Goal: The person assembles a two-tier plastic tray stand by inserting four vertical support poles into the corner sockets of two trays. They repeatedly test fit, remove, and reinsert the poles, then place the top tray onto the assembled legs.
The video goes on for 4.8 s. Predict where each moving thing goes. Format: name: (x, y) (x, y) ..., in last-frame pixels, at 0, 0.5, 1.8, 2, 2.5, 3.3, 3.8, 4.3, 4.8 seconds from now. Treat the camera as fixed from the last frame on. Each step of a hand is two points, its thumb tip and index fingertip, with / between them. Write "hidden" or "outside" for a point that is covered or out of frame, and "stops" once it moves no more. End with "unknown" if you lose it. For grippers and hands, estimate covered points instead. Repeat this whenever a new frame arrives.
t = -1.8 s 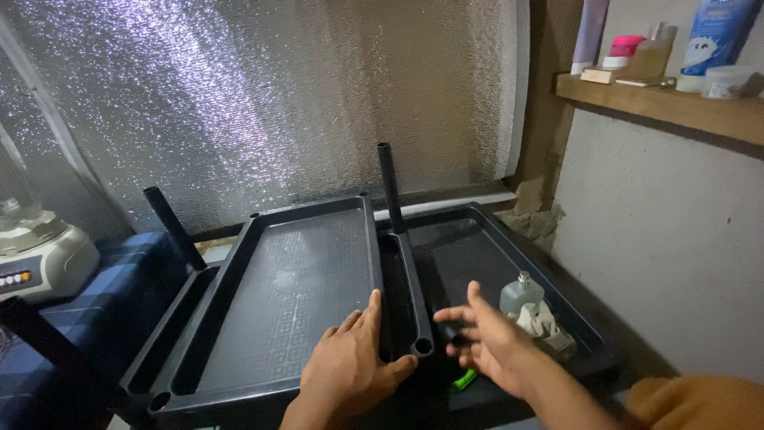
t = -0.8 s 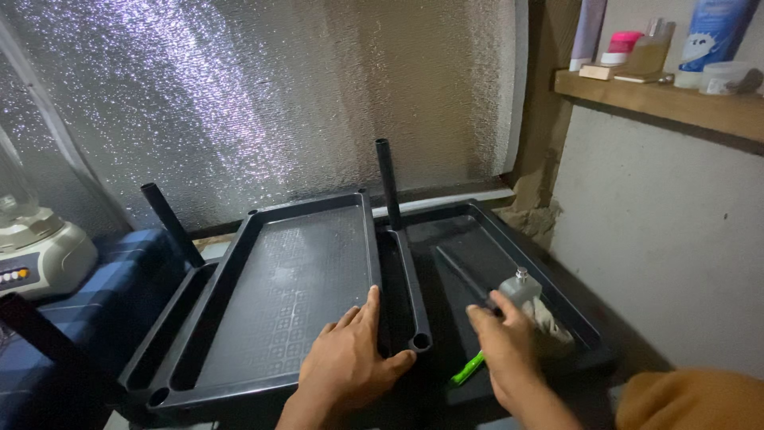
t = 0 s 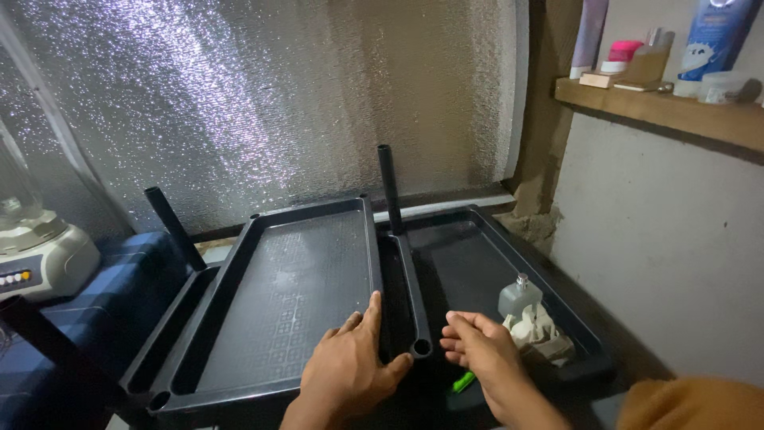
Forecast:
black plastic tray: (294, 299) (299, 302) (291, 300) (295, 297) (295, 296) (281, 291) (277, 237) (310, 231) (277, 279)
left hand: (405, 359)/(367, 296) (397, 367)/(365, 323) (381, 363)/(355, 331) (324, 336)/(296, 313) (238, 376)/(244, 403) (259, 375)/(271, 374) (217, 330)/(244, 337) (244, 323)/(263, 332) (275, 352)/(278, 353)
right hand: (453, 313)/(445, 321) (425, 311)/(430, 318) (415, 328)/(426, 333) (416, 328)/(420, 335) (418, 322)/(432, 319) (412, 319)/(427, 317) (416, 239)/(417, 252) (394, 222)/(388, 241) (417, 283)/(433, 300)

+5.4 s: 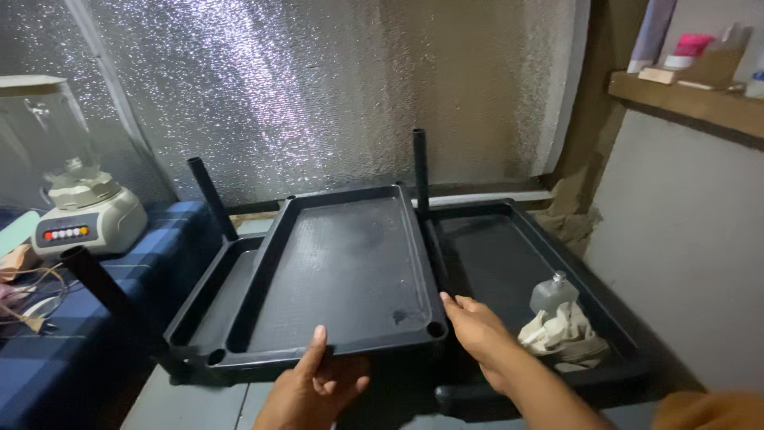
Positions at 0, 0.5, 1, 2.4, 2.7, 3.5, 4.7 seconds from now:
black plastic tray: (334, 272) (325, 275) (328, 265) (338, 247) stops
black plastic tray with upright poles: (318, 299) (318, 299) (318, 299) (321, 306) (320, 304) (334, 348) (351, 306)
left hand: (322, 330)/(345, 347) (220, 317)/(245, 322) (247, 328)/(262, 353) (241, 327)/(250, 343) (257, 332)/(264, 340) (273, 388)/(296, 392) (302, 306)/(292, 355)
right hand: (445, 297)/(455, 303) (424, 283)/(454, 287) (452, 291)/(458, 300) (443, 313)/(461, 304) (455, 305)/(465, 297) (497, 302)/(495, 325) (466, 268)/(487, 274)

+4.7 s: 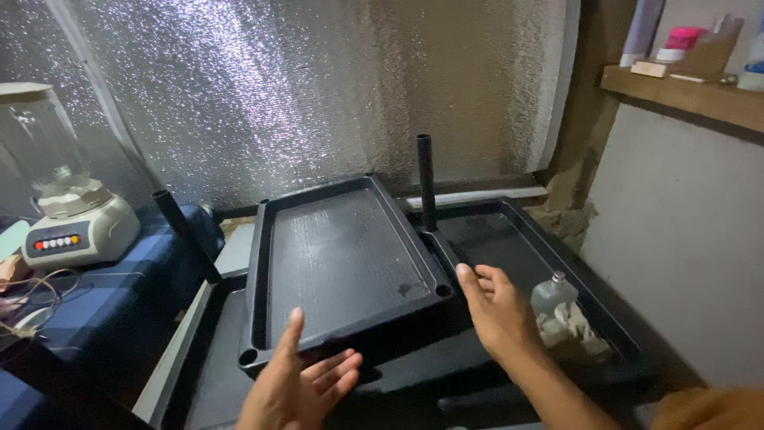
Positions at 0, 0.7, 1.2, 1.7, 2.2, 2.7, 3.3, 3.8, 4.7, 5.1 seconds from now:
black plastic tray: (337, 263) (303, 253) (292, 139) (349, 121) (398, 127) (412, 165) (424, 200) stops
black plastic tray with upright poles: (334, 356) (334, 356) (334, 356) (334, 356) (334, 356) (334, 356) (334, 356) (334, 356) (340, 328) (362, 312)
left hand: (296, 312)/(288, 361) (290, 360)/(282, 344) (232, 236)/(233, 220) (252, 174)/(251, 164) (292, 127)/(293, 139) (330, 240)/(330, 243) (348, 237)/(338, 244) (362, 226)/(343, 231) (224, 359)/(177, 344) (226, 333)/(205, 346)
right hand: (461, 267)/(483, 271) (411, 264)/(423, 256) (489, 122)/(487, 138) (483, 110)/(492, 138) (476, 170)/(475, 176) (482, 205)/(480, 206) (487, 212)/(480, 222) (471, 203)/(467, 223) (471, 318)/(485, 313) (492, 300)/(504, 296)

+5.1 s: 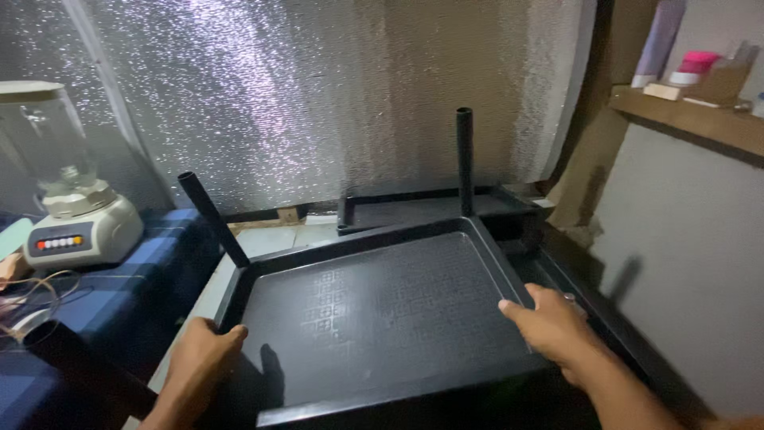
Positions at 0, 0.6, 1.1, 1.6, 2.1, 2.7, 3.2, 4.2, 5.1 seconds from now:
black plastic tray with upright poles: (376, 317) (398, 327) (391, 328) stops
black plastic pole: (93, 370) (93, 370) (93, 370) (93, 370) (93, 388) (111, 385) (127, 379) (159, 375) (186, 370)
left hand: (240, 332)/(217, 345) (282, 341)/(245, 330) (292, 339)/(274, 332) (146, 399)/(166, 424) (201, 406)/(208, 400) (207, 398)/(207, 389) (205, 399)/(199, 396) (184, 389)/(195, 365) (221, 383)/(223, 385)
right hand: (508, 309)/(518, 305) (521, 320)/(536, 331) (471, 301)/(502, 270) (319, 391)/(325, 372) outside/(214, 402) outside/(218, 406) outside/(221, 408) (398, 404)/(413, 389) (403, 403)/(425, 390)

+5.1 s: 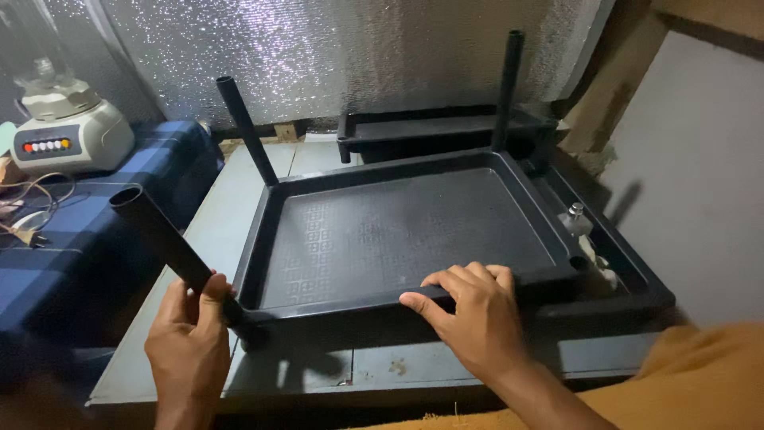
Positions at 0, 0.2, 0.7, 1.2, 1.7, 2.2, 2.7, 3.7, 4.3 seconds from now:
black plastic tray with upright poles: (394, 239) (394, 239) (394, 239) (394, 239) (394, 239) (394, 239) (394, 239) (391, 229) (365, 229)
black plastic pole: (177, 251) (175, 252) (178, 248) (175, 248) (181, 245) (150, 232) (377, 221) (398, 246) (398, 246)
left hand: (221, 279)/(224, 282) (220, 280)/(220, 275) (226, 298)/(222, 286) (229, 302)/(223, 282) (238, 297)/(220, 291) (212, 285)/(207, 275) (350, 263)/(341, 236) (274, 245)/(255, 231) (201, 276)/(193, 273)
right hand: (404, 302)/(426, 292) (403, 301)/(425, 288) (404, 299)/(423, 285) (403, 296)/(426, 283) (403, 298)/(424, 283) (401, 294)/(420, 280) (431, 247)/(460, 232) (548, 234)/(578, 232) (519, 242)/(537, 230)

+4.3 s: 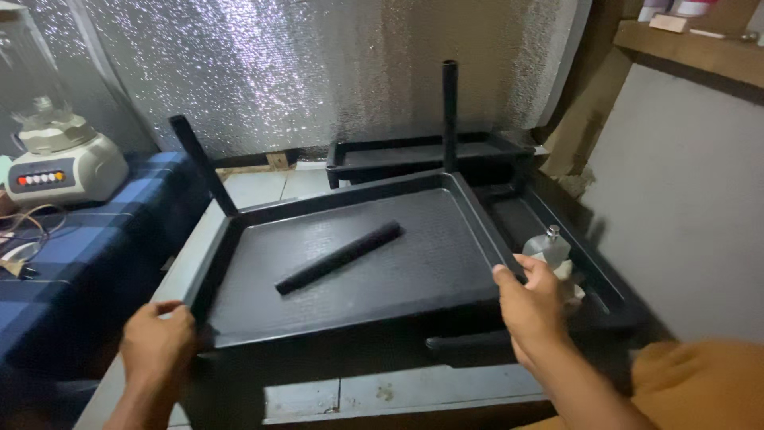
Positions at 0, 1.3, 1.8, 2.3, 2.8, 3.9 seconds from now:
black plastic tray with upright poles: (349, 260) (319, 275) stops
black plastic pole: (339, 258) (300, 239) (359, 231) (455, 233) (484, 244) hidden
left hand: (186, 310)/(179, 308) (273, 264)/(258, 241) (349, 260)/(339, 259) (463, 258)/(457, 263) (469, 256)/(469, 267) (353, 309)/(369, 345)
right hand: (498, 269)/(516, 258) (464, 260)/(477, 271) (461, 257)/(473, 265) (470, 267)/(470, 259) (497, 258)/(497, 252) (458, 275)/(459, 274)

